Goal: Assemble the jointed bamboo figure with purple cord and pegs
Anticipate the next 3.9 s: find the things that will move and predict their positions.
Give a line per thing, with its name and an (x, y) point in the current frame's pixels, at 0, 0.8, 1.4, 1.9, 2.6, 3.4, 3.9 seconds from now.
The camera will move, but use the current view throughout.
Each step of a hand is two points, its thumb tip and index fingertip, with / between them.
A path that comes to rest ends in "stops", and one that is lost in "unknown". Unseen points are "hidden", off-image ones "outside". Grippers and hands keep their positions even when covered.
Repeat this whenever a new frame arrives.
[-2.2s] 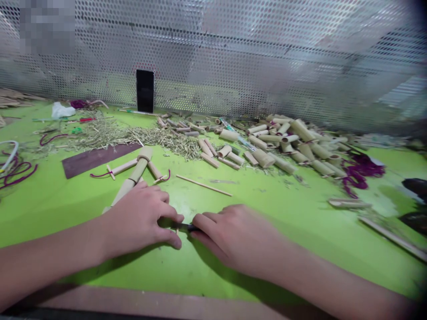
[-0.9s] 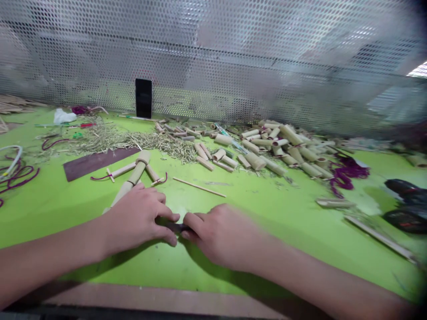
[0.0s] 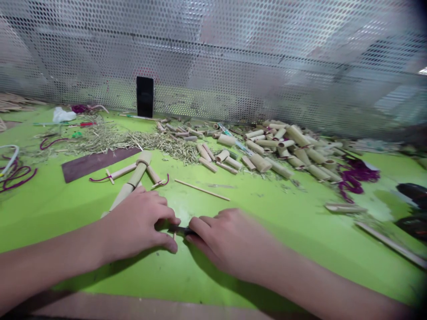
red and black utility knife: (187, 231) (187, 232) (186, 232) (191, 225) (226, 199) (229, 201) (248, 218)
short bamboo peg: (173, 235) (173, 234) (173, 234) (173, 232) (179, 233) (128, 162) (125, 151)
left hand: (181, 251)/(175, 229) (179, 252)/(173, 231) (178, 251)/(172, 231) (180, 251)/(168, 232) (174, 228)/(178, 232) (130, 162)/(129, 166) (122, 150)/(122, 160)
right hand: (190, 234)/(199, 235) (190, 234)/(199, 235) (191, 234)/(199, 236) (191, 228)/(201, 232) (215, 194)/(221, 203) (211, 197)/(223, 205) (219, 187)/(225, 194)

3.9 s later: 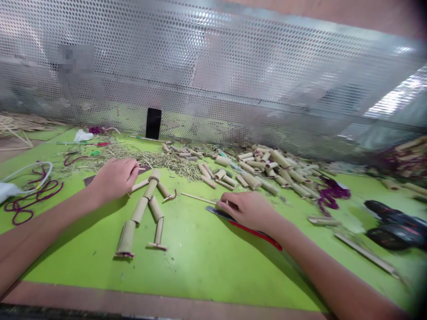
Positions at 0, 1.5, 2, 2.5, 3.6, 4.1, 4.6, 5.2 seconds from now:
short bamboo peg: (141, 169) hidden hidden hidden (93, 121) hidden hidden (168, 197)
length of purple cord: (35, 192) (35, 192) (39, 193) (38, 190) (169, 116) (140, 170) (372, 298) (206, 238)
left hand: (140, 168)/(137, 177) (157, 188)/(155, 187) unknown
right hand: (219, 202)/(225, 209) (83, 176)/(92, 180) (63, 176)/(61, 183) (84, 167)/(81, 170) (265, 75)/(273, 93) unknown

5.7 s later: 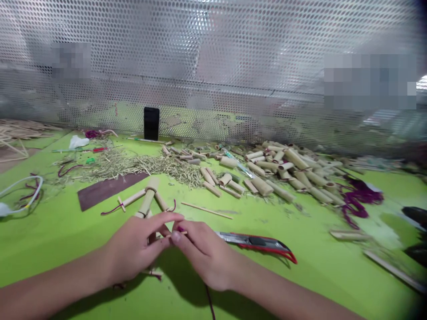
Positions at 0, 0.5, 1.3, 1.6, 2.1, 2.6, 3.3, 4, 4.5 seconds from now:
short bamboo peg: hidden hidden hidden (176, 233) (173, 232) (177, 242) (164, 237) (163, 245) (165, 251)
length of purple cord: (209, 295) (207, 296) (200, 296) (208, 295) (206, 316) (206, 319) (209, 311) (210, 304) (211, 303)
left hand: (176, 236)/(184, 218) (173, 237)/(176, 241) (172, 247)/(179, 240) (176, 239)/(183, 218) (175, 238)/(182, 212) (181, 254)/(189, 244) (175, 244)/(167, 239) (174, 232)/(171, 236) (177, 238)/(173, 241)
right hand: (169, 230)/(179, 250) (173, 236)/(180, 254) (171, 245)/(168, 257) (179, 232)/(179, 231) (172, 260)/(166, 254) (173, 272)/(168, 269) (181, 246)/(183, 250) (182, 234)/(184, 242) (183, 231)/(185, 238)

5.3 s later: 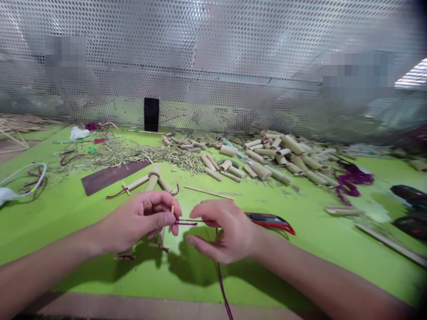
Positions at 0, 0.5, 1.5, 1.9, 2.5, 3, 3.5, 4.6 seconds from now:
short bamboo peg: (171, 216) (173, 216) (171, 208) (169, 203) (166, 201) (170, 205) (169, 207) (172, 215)
length of purple cord: (219, 269) (218, 271) (221, 272) (221, 270) (218, 270) (212, 263) (216, 267) (199, 262)
left hand: (185, 217)/(176, 217) (188, 220)/(177, 218) (185, 214)/(175, 212) (186, 211)/(174, 208) (180, 209)/(171, 206) (178, 210)/(172, 210) (179, 211)/(172, 211) (180, 219)/(173, 209)
right hand: (188, 235)/(188, 220) (186, 233)/(178, 226) (187, 225)/(183, 230) (182, 211)/(180, 216) (183, 219)/(178, 223) (172, 203)/(180, 206) (175, 211)/(167, 215) (172, 213)/(175, 221)

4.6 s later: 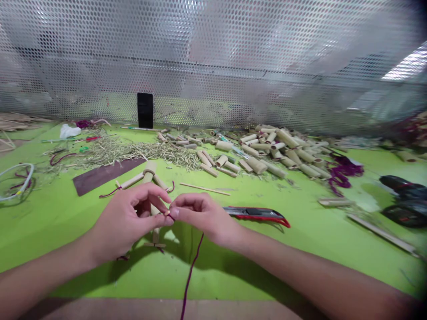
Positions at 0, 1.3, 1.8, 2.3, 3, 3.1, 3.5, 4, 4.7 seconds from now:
short bamboo peg: (167, 213) (169, 218) (167, 214) (168, 212) (164, 193) (164, 193) (162, 193) (160, 194) (169, 202)
length of purple cord: (194, 260) (193, 262) (191, 260) (191, 259) (193, 262) (193, 262) (198, 257) (201, 253) (190, 259)
left hand: (174, 217)/(168, 206) (174, 228)/(172, 210) (177, 207)/(168, 212) (177, 208)/(170, 212) (165, 194)/(157, 197) (166, 192)/(158, 196) (173, 198)/(164, 198) (167, 193)/(166, 200) (181, 202)/(177, 205)
right hand: (166, 211)/(169, 219) (178, 223)/(175, 224) (181, 210)/(177, 215) (181, 210)/(177, 214) (178, 216)/(179, 219) (177, 223)/(179, 228) (188, 209)/(181, 206) (188, 195)/(194, 206) (173, 231)/(170, 232)

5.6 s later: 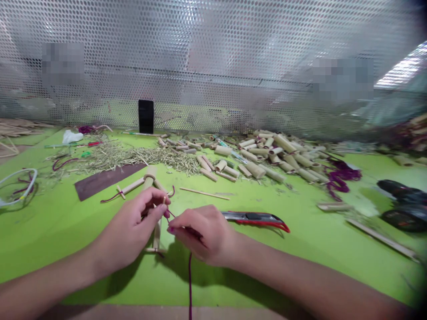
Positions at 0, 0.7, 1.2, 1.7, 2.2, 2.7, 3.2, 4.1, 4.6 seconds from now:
short bamboo peg: (164, 201) (168, 204) (166, 197) (166, 202) (166, 207) (167, 212) (175, 198) (169, 213) (169, 217)
length of purple cord: (190, 264) (190, 258) (190, 259) (190, 258) (191, 258) (191, 257) (193, 254) (190, 256) (188, 256)
left hand: (169, 202)/(170, 204) (172, 208)/(169, 202) (170, 204)/(165, 191) (173, 210)/(165, 201) (172, 211)/(176, 209) (167, 202)/(170, 207) (165, 196)/(165, 206) (163, 202)/(164, 214) (163, 203)/(165, 214)
right hand: (172, 227)/(172, 230) (167, 203)/(172, 206) (168, 209)/(164, 210) (173, 206)/(174, 212) (172, 209)/(174, 214) (174, 203)/(173, 208) (180, 191)/(180, 198) (170, 208)/(167, 217) (168, 213)/(167, 217)

